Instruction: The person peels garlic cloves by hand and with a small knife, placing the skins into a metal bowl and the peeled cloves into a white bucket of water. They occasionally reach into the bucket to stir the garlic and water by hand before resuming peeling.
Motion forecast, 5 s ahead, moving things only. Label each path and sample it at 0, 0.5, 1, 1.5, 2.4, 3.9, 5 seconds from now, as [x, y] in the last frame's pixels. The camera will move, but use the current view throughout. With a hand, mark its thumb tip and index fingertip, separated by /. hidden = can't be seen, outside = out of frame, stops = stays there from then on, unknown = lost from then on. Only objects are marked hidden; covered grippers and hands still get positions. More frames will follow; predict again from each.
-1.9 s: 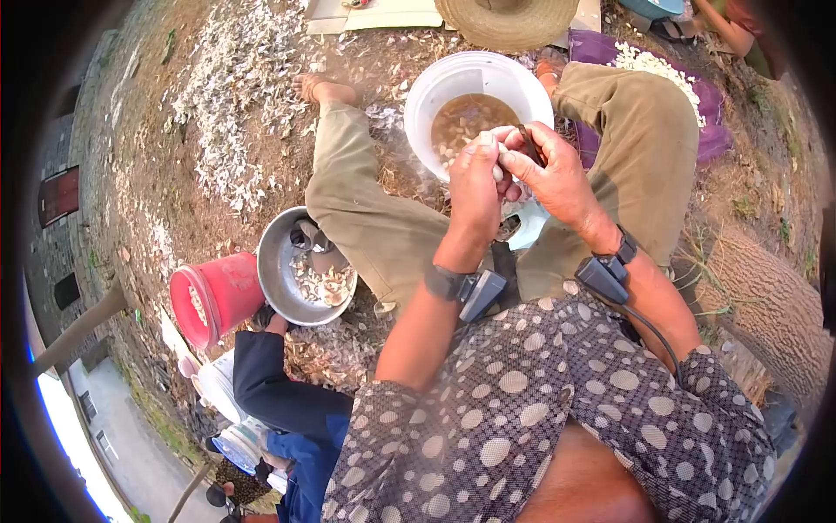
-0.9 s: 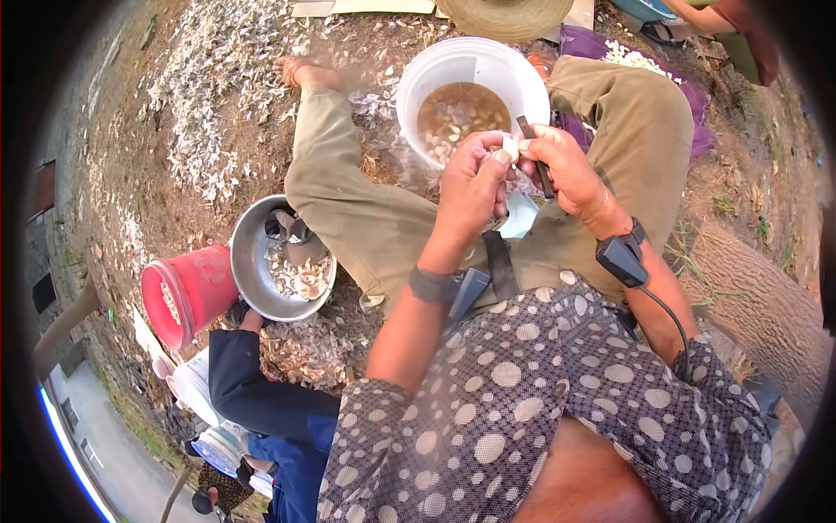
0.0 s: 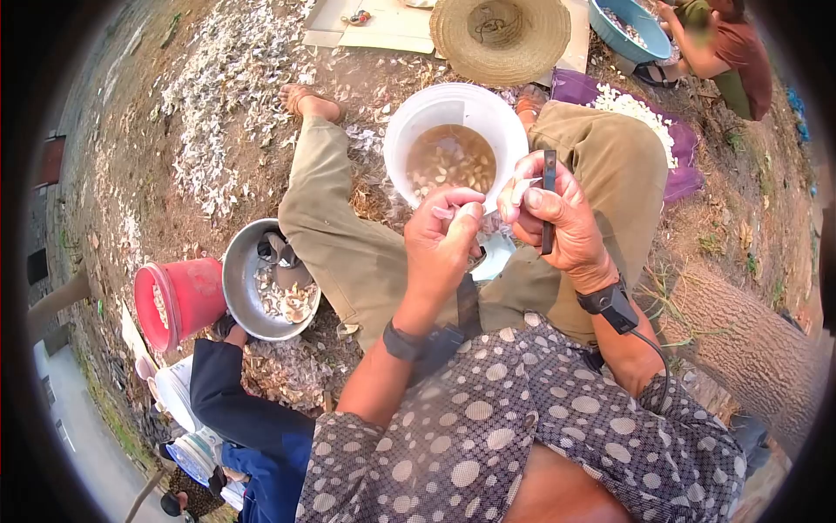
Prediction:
small dark knife: [549, 199] [545, 204] [541, 211] [535, 220] [527, 248] [517, 248] [534, 257]
garlic clove: [521, 191] [694, 456] [567, 292] [491, 218] [495, 234] [490, 229] [500, 257]
left hand: [478, 208]/[482, 200] [458, 211]/[462, 205] [426, 222]/[431, 216] [416, 226]/[428, 219] [484, 239]/[486, 243] [478, 245]/[476, 244] [489, 272]/[488, 270]
right hand: [536, 189]/[526, 174] [698, 440]/[727, 408] [667, 484]/[645, 517] [493, 230]/[509, 202] [508, 246]/[511, 230] [501, 223]/[490, 227] [507, 260]/[497, 253]

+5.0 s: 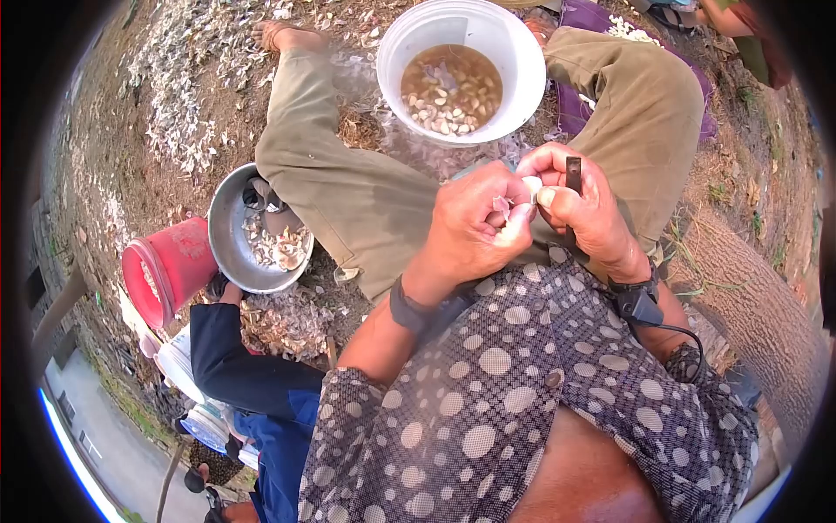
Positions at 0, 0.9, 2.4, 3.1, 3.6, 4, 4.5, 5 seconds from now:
small dark knife: [573, 190] [630, 175] [540, 190] [600, 176] [666, 174] [613, 184] [604, 186] [585, 177]
garlic clove: [532, 188] [604, 151] hidden hidden hidden hidden hidden hidden
garlic clove: hidden hidden [495, 164] [571, 152] [628, 139] [578, 159] [562, 171] [534, 159]
left hand: [516, 205]/[518, 204] [527, 188]/[517, 195] [461, 137]/[501, 132] [511, 160]/[518, 150] [505, 164]/[509, 147] [547, 173]/[558, 164] [543, 176]/[543, 172] [510, 160]/[511, 160]
right hand: [541, 191]/[528, 183] [620, 154]/[608, 143] [510, 181]/[513, 165] [576, 150]/[572, 149] [655, 141]/[616, 138] [590, 153]/[569, 166] [573, 161]/[554, 174] [553, 163]/[553, 131]

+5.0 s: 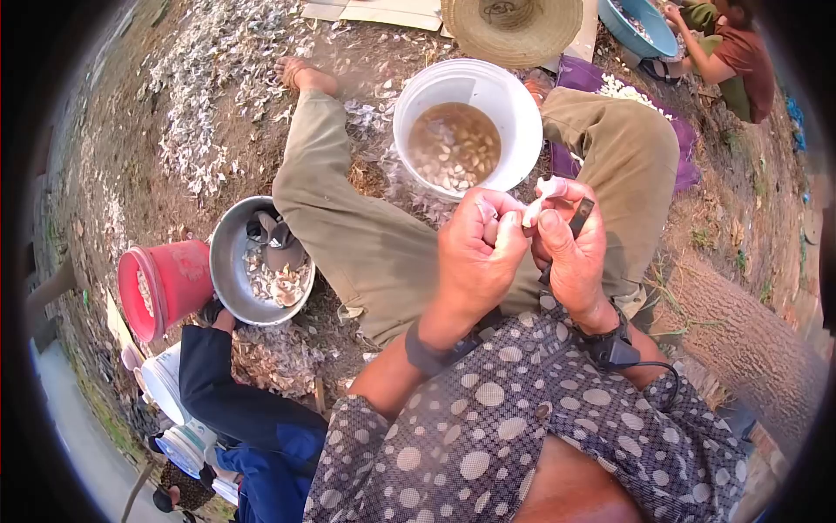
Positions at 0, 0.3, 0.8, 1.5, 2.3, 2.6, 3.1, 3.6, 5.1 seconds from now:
small dark knife: [575, 226] [572, 235] [573, 237] [577, 240] hidden hidden hidden [569, 244] [551, 252]
garlic clove: [533, 212] [529, 215] [545, 221] [547, 235] hidden hidden hidden [548, 241] [518, 250]
left hand: [513, 212]/[514, 212] [515, 218]/[514, 218] [502, 230]/[501, 230] [531, 238]/[540, 228] [554, 233]/[554, 220] [551, 235]/[554, 227] [545, 246]/[546, 249] [532, 249]/[534, 248] [504, 252]/[505, 256]
right hand: [548, 215]/[549, 188] [540, 229]/[538, 198] [550, 224]/[537, 213] [556, 232]/[537, 230] [583, 232]/[569, 233] [587, 239]/[577, 226] [565, 244]/[558, 240] [554, 242]/[549, 239] [530, 253]/[524, 243]

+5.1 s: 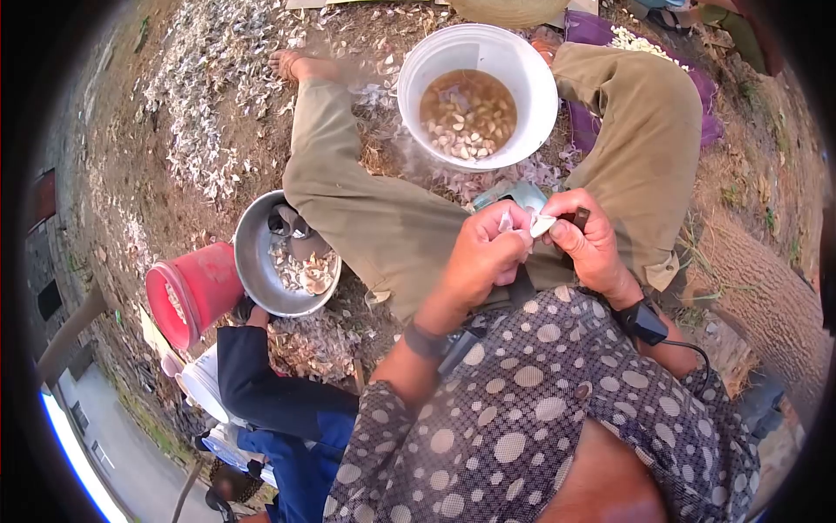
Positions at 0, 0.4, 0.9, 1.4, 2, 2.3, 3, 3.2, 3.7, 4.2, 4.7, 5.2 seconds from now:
small dark knife: [577, 225] [573, 222] [574, 227] [578, 222] [563, 218] [559, 228] [580, 236] [651, 213] [766, 184] [712, 216] [565, 214] [546, 203]
garlic clove: [542, 225] [534, 224] [542, 241] [536, 214] [525, 214] [520, 227] [546, 225] [628, 188] hidden hidden hidden hidden
garlic clove: hidden hidden hidden hidden hidden hidden hidden hidden hidden hidden [496, 198] [513, 197]
left hand: [528, 229]/[529, 232] [521, 218]/[517, 230] [513, 212]/[514, 220] [523, 226]/[522, 212] [506, 216]/[505, 213] [503, 218]/[500, 216] [491, 222]/[494, 218] [534, 211]/[531, 212] [559, 200]/[559, 201] [556, 194]/[557, 196] [469, 183]/[498, 173] [498, 187]/[514, 168]
right hand: [555, 228]/[548, 217] [544, 223]/[539, 206] [542, 237]/[542, 227] [547, 207]/[547, 202] [536, 207]/[536, 204] [533, 217]/[525, 209] [557, 221]/[537, 220] [644, 187]/[622, 185] [780, 157]/[770, 149] [712, 190]/[701, 184] [530, 216]/[535, 199] [517, 204]/[523, 192]

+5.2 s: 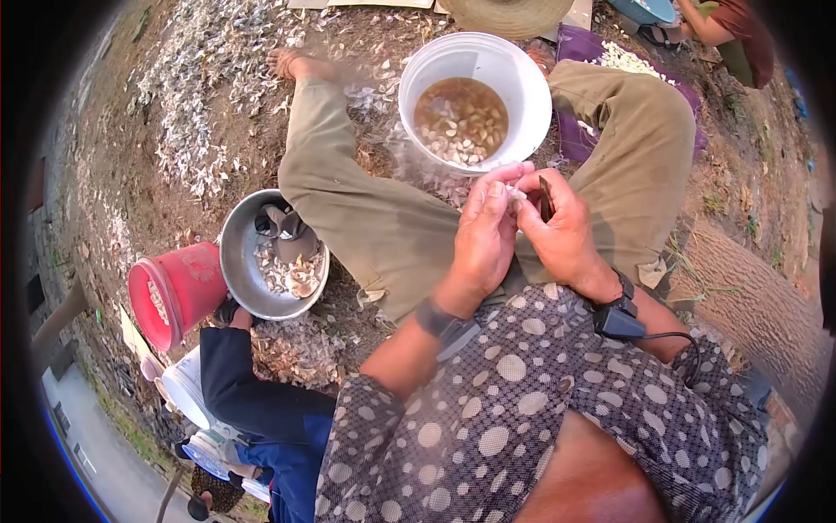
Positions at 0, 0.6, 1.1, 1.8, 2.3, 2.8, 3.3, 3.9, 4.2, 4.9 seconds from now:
small dark knife: [545, 201] [563, 217] [564, 202] [560, 196] [576, 203] [579, 195] [578, 210] [552, 209] [573, 195] [733, 155]
garlic clove: [513, 195] [524, 220] [529, 206] [536, 204] [556, 197] [550, 200] [548, 207] [536, 206] [548, 196] [738, 133]
left hand: [501, 183]/[515, 167] [501, 192]/[513, 205] [515, 195]/[511, 200] [508, 183]/[514, 196] [523, 201]/[521, 206] [544, 215]/[540, 199] [547, 207]/[542, 202] [521, 202]/[528, 198] [530, 191]/[534, 189] [560, 222]/[569, 190]
right hand: [517, 202]/[523, 190] [532, 222]/[535, 210] [537, 211]/[540, 202] [541, 213]/[537, 188] [569, 204]/[557, 181] [558, 209]/[557, 184] [560, 215]/[562, 198] [555, 212]/[547, 195] [552, 201]/[554, 189] [738, 132]/[734, 133]

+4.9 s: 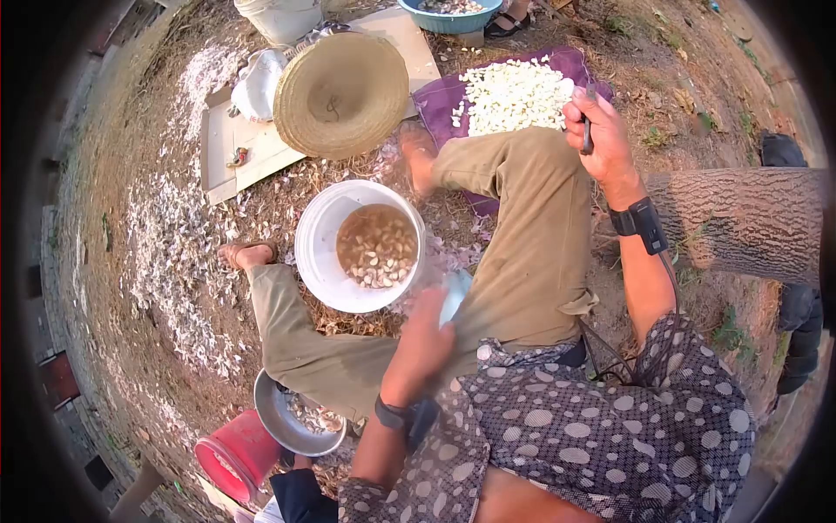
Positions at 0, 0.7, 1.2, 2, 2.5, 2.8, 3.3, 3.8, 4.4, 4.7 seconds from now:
small dark knife: [588, 122] [619, 243] [673, 267] [476, 201] [460, 200] [454, 218] [448, 269] [452, 324] [396, 331] [403, 319]
handful of wet garlic cloves: hidden hidden hidden hidden hidden hidden [342, 264] [346, 275] [375, 335] [382, 331]
left hand: [447, 322]/[444, 290] [347, 245]/[351, 230] [377, 244]/[378, 239] [358, 251]/[358, 236] [409, 267]/[409, 265] [388, 285]/[394, 282] [347, 256]/[345, 258] [338, 267]/[345, 258] [377, 339]/[357, 310] [383, 341]/[373, 312]
right hand: [577, 91]/[574, 97] [610, 221]/[604, 220] [660, 266]/[657, 265] [464, 196]/[463, 204] [449, 197]/[450, 203] [440, 211]/[438, 216] [427, 264]/[423, 266] [432, 327]/[432, 328] [387, 339]/[374, 330] [392, 336]/[387, 324]

